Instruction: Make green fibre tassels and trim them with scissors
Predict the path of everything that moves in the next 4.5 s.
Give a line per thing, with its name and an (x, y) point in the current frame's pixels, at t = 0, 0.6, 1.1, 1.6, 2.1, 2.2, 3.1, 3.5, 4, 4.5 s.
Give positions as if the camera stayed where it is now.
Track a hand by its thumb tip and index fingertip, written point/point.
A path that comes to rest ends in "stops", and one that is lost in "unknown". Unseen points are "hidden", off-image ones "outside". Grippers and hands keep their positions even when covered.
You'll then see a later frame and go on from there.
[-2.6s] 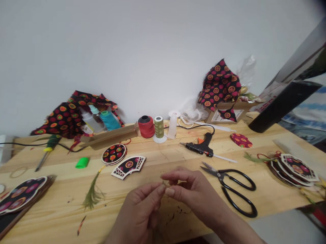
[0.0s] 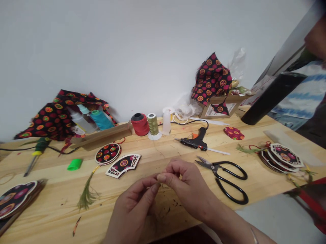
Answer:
green fibre tassel: (158, 186) (158, 183) (159, 182) (159, 178) (157, 177) (157, 178) (156, 179) (158, 179) (156, 178) (158, 183)
left hand: (161, 183)/(161, 179) (157, 182)/(163, 176) (162, 185)/(168, 183) (164, 184)/(167, 191) (162, 183)/(161, 200) (161, 182)/(161, 199) (159, 182)/(158, 201) (160, 183)/(161, 201) (160, 183)/(161, 200) (163, 185)/(163, 203)
right hand: (162, 175)/(168, 185) (160, 170)/(162, 179) (160, 170)/(164, 179) (163, 162)/(158, 174) (161, 183)/(157, 183) (161, 183)/(158, 184) (161, 178)/(160, 183) (161, 175)/(162, 178) (157, 182)/(155, 184) (156, 180)/(163, 187)

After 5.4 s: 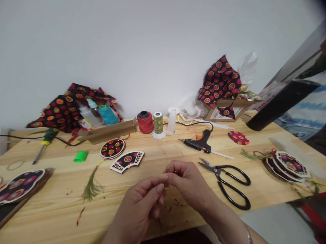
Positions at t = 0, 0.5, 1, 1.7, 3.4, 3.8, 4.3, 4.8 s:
green fibre tassel: (162, 184) (156, 203) (152, 183) (147, 176) (162, 185) (163, 185) (154, 209) (155, 205)
left hand: (167, 183)/(170, 180) (164, 184)/(168, 181) (149, 169)/(151, 159) (145, 167)/(149, 160) unknown
right hand: (161, 177)/(169, 183) (161, 179)/(164, 186) (153, 168)/(142, 161) (153, 177)/(147, 186) (168, 175)/(166, 183) (168, 176)/(169, 192) (167, 177)/(168, 187) (172, 169)/(169, 174)

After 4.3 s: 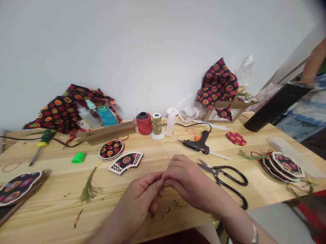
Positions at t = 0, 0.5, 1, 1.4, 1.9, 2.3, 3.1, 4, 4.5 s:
green fibre tassel: (153, 210) (154, 206) (154, 200) (154, 198) (154, 197) (152, 204) (152, 205) (146, 209) (142, 219)
black-handled scissors: (223, 177) (223, 177) (221, 177) (222, 179) (207, 188) (185, 202) (183, 200) (206, 202) (211, 181)
left hand: (165, 178)/(171, 177) (167, 180)/(169, 190) (159, 177)/(162, 179) (155, 177)/(159, 178) (155, 177)/(157, 178) (157, 180)/(161, 184) (160, 183)/(162, 193) (148, 175)/(151, 175) (147, 179)/(151, 180)
right hand: (166, 178)/(167, 188) (171, 170)/(168, 175) (224, 183)/(217, 174) (233, 186)/(223, 172) unknown

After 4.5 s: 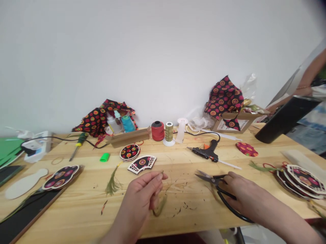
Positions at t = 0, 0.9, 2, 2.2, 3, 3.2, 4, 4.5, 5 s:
green fibre tassel: (160, 206) (149, 221) (162, 198) (163, 195) (167, 190) (167, 192) (167, 193) (168, 192) (169, 195)
left hand: (164, 174)/(166, 177) (159, 179)/(159, 177) (174, 168)/(177, 171) (172, 167)/(176, 174) (172, 162)/(173, 168) (173, 164)/(174, 169) (171, 163)/(171, 164) (173, 164)/(174, 166) (177, 166)/(178, 178)
right hand: (227, 193)/(222, 191) (175, 186)/(172, 190) (174, 164)/(177, 171) (178, 160)/(180, 166) (176, 165)/(175, 170) (177, 170)/(174, 174) (175, 176)/(172, 180) (179, 168)/(177, 164) (180, 167)/(178, 171)

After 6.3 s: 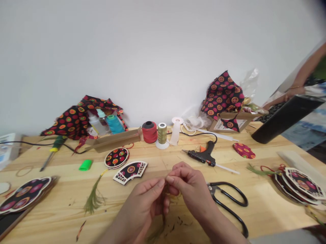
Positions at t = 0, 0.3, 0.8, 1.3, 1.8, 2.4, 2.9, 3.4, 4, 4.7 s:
green fibre tassel: (164, 216) (162, 212) (161, 213) (158, 211) (169, 184) (166, 158) (162, 176) (163, 186) (163, 193) (158, 194)
left hand: (168, 180)/(178, 183) (167, 179)/(175, 185) (171, 186)/(176, 191) (168, 182)/(170, 195) (171, 182)/(174, 196) (155, 168)/(159, 165) (161, 167)/(164, 169) (160, 168)/(164, 164) (161, 166)/(164, 163) (159, 161)/(162, 160)
right hand: (168, 177)/(169, 185) (167, 175)/(169, 182) (168, 172)/(170, 182) (167, 177)/(165, 187) (169, 175)/(176, 184) (167, 144)/(175, 154) (167, 174)/(163, 180) (172, 197)/(172, 202) (166, 217)/(168, 218) (167, 212)/(162, 212)

